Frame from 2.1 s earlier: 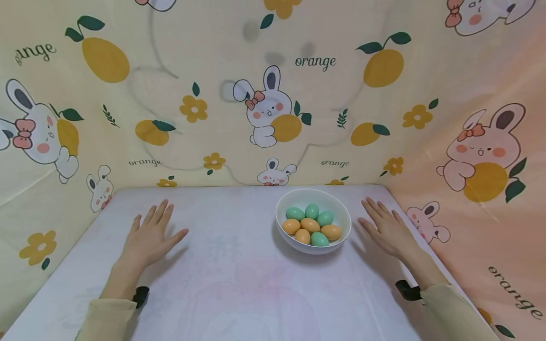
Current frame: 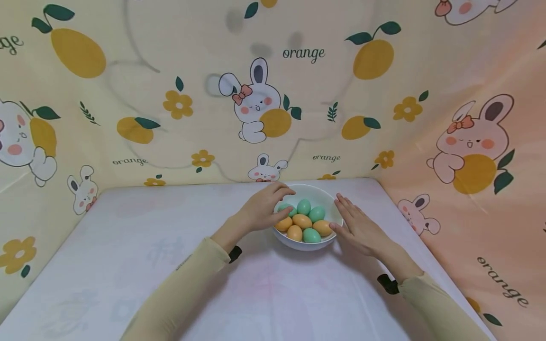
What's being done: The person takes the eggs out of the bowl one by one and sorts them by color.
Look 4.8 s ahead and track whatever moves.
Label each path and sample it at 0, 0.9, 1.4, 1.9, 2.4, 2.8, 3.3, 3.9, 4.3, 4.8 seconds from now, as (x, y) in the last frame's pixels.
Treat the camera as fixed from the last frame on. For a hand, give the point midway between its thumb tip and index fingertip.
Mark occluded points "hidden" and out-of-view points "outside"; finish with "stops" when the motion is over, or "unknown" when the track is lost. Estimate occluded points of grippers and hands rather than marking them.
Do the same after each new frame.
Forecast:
orange egg: (302, 221) (302, 221) (306, 223) (305, 222) (305, 221) (305, 216) (301, 208) (281, 200) (251, 200) (211, 203)
left hand: (298, 203) (313, 223) (318, 224) (314, 222) (313, 220) (313, 216) (308, 209) (287, 202) (258, 202) (219, 204)

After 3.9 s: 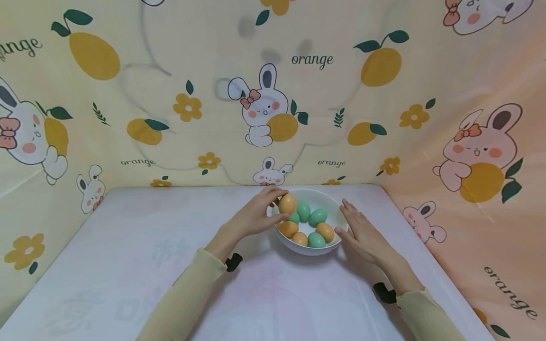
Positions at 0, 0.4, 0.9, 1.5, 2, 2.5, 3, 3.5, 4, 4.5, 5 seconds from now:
orange egg: (288, 204) (257, 202) (217, 205) (181, 209) (167, 214) stops
left hand: (293, 206) (264, 205) (225, 206) (189, 209) (176, 213) (175, 213) (174, 212) (173, 210) (178, 204) (199, 196) (230, 195)

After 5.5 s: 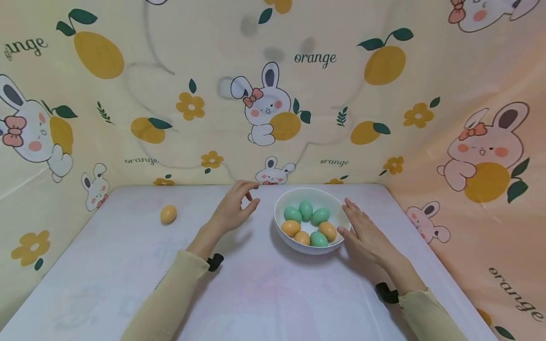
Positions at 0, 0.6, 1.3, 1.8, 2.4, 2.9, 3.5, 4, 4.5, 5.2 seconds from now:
orange egg: (291, 227) (291, 227) (291, 227) (292, 228) (294, 228) (297, 224) (299, 217) (292, 205) (276, 198) (241, 196)
left hand: (265, 193) (299, 203) (303, 221) (304, 229) (305, 230) (307, 225) (308, 215) (301, 204) (284, 197) (250, 195)

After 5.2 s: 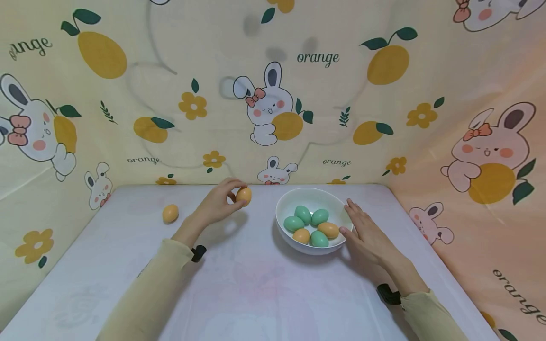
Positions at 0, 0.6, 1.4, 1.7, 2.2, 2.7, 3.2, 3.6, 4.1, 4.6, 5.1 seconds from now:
orange egg: (243, 196) (212, 202) (196, 209) (194, 211) stops
left hand: (252, 195) (221, 201) (205, 209) (203, 210) (201, 211) (200, 210) (200, 206) (213, 200) (240, 198) (274, 203) (304, 214)

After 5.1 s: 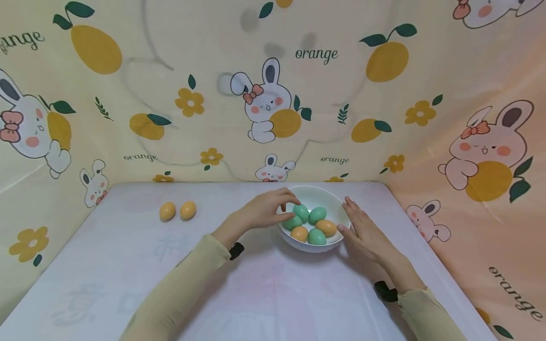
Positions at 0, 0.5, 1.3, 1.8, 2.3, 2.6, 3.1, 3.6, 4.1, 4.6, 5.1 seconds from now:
orange egg: (299, 234) (299, 234) (301, 231) (300, 229) (302, 227) (302, 224) (302, 218) (299, 211) (286, 200) (266, 196) (242, 197)
left hand: (302, 212) (309, 226) (309, 232) (309, 230) (309, 228) (310, 224) (310, 219) (307, 213) (293, 202) (273, 197) (249, 197)

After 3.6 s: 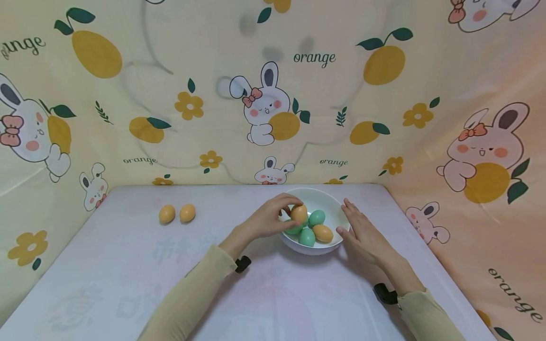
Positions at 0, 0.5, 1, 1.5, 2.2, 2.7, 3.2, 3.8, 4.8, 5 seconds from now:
orange egg: (299, 213) (285, 202) (265, 199) (241, 200) (212, 207) (205, 212) (203, 213) (203, 212) hidden hidden
left hand: (306, 215) (292, 204) (272, 199) (248, 200) (220, 207) (212, 211) (211, 210) (211, 209) (228, 198) (237, 197)

